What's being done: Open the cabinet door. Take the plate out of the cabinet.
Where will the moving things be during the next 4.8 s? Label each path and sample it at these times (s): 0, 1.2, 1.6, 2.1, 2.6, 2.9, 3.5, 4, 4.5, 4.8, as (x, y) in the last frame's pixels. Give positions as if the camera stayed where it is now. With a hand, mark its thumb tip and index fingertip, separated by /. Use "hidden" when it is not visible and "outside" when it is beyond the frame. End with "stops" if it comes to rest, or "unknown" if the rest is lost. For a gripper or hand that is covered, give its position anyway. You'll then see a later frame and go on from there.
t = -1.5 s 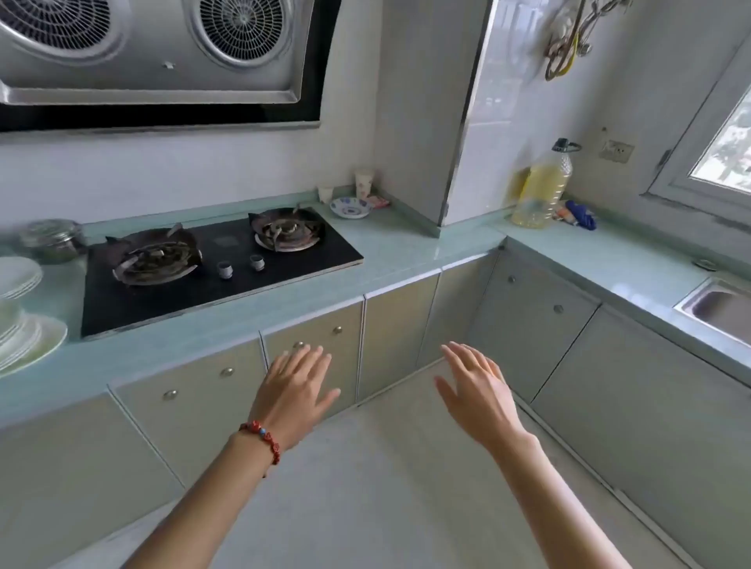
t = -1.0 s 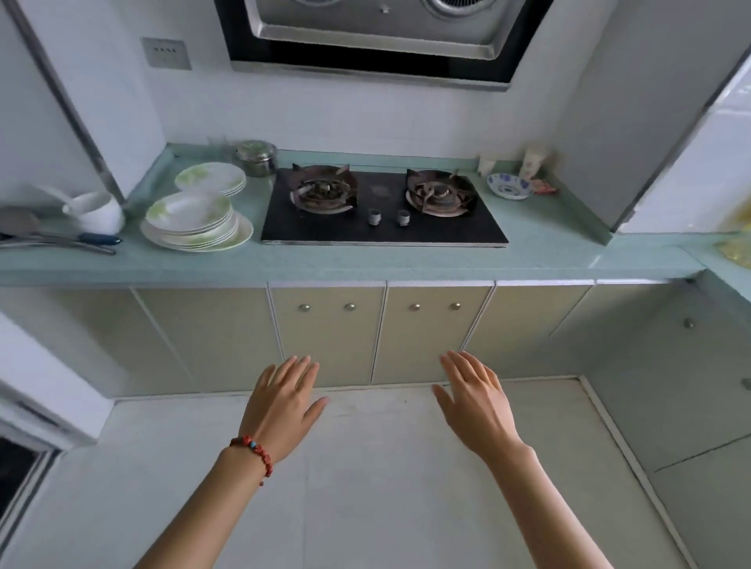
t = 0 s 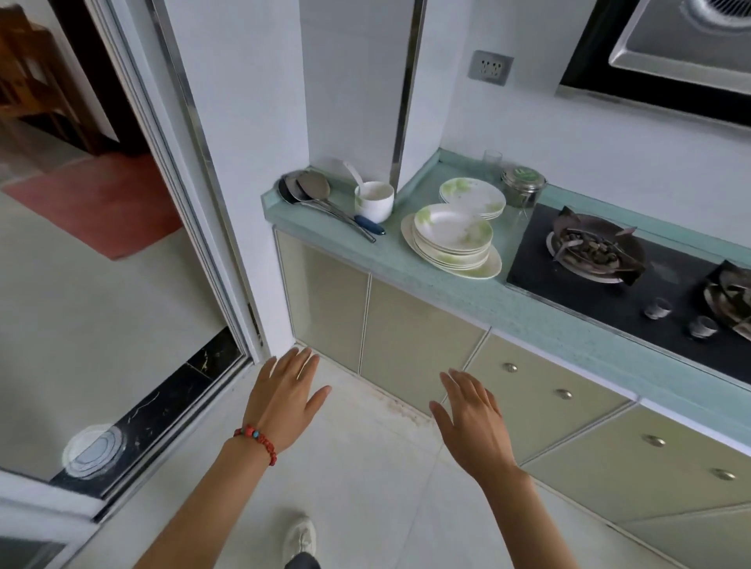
olive cabinet door, left-hinged: (325, 299) (325, 299) (312, 294) (303, 296) (287, 291) (278, 296) (259, 297) (245, 285) stops
olive cabinet door, right-hinged: (417, 346) (417, 346) (427, 341) (428, 355) (428, 366) (430, 375) (434, 397) (425, 369) stops
left hand: (332, 369)/(309, 368) (358, 264)/(362, 263) (363, 270)/(364, 262) (337, 287)/(338, 287) (301, 303)/(297, 301) (275, 308)/(271, 306) (215, 303)/(214, 299) (235, 316)/(239, 302) (290, 339)/(295, 321) (326, 344)/(328, 327)
right hand: (432, 396)/(443, 367) (381, 282)/(380, 276) (375, 279)/(381, 273) (365, 300)/(365, 308) (362, 334)/(362, 337) (370, 361)/(369, 364) (398, 402)/(406, 411) (344, 379)/(365, 381) (365, 368)/(382, 362) (386, 368)/(401, 362)

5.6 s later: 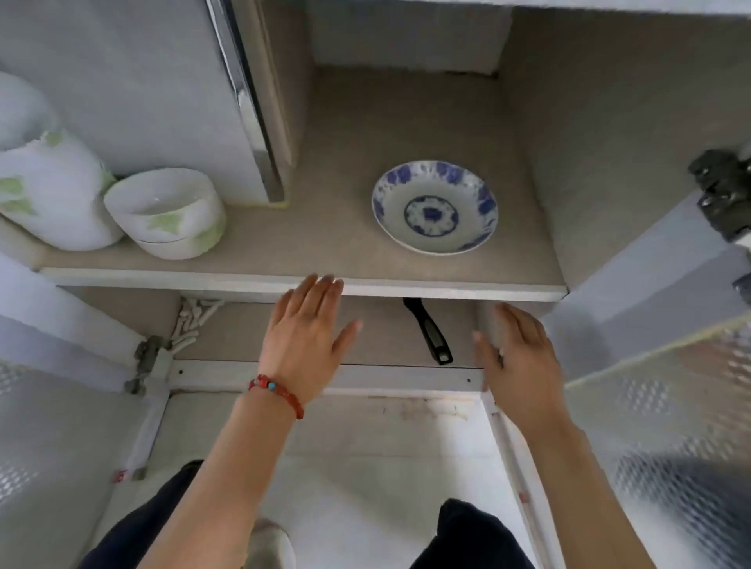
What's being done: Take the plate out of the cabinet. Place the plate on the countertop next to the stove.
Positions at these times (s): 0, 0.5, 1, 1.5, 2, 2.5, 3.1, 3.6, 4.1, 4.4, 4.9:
blue-and-white floral plate: (434, 209) (434, 209) (430, 217) (419, 224) (426, 294) hidden hidden hidden hidden hidden hidden
left hand: (355, 321)/(335, 283) (383, 215)/(369, 195) (376, 214)/(380, 204) (362, 215)/(367, 195) (331, 303)/(334, 269) unknown
right hand: (480, 336)/(496, 310) (496, 214)/(510, 201) (495, 217)/(488, 221) (497, 237)/(484, 233) (520, 336)/(505, 329) unknown

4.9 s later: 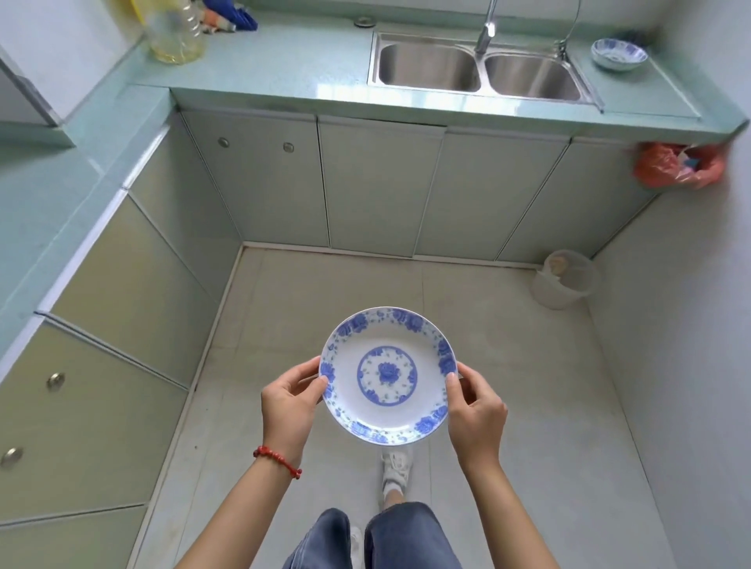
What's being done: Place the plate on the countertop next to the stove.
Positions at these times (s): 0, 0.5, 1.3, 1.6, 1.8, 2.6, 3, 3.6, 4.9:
blue-and-white floral plate: (387, 375) (389, 237) (243, 181) (186, 186) (168, 187) (1, 163) outside outside outside
left hand: (326, 378)/(328, 357) (343, 253)/(341, 231) (209, 214)/(196, 194) (162, 227)/(142, 213) (149, 225)/(126, 216) outside outside outside outside
right hand: (451, 374)/(446, 360) (437, 227)/(430, 218) (278, 157)/(268, 152) (213, 157)/(201, 152) (189, 156)/(179, 155) (31, 132)/(22, 134) (9, 149)/(1, 152) (14, 165)/(6, 169) outside

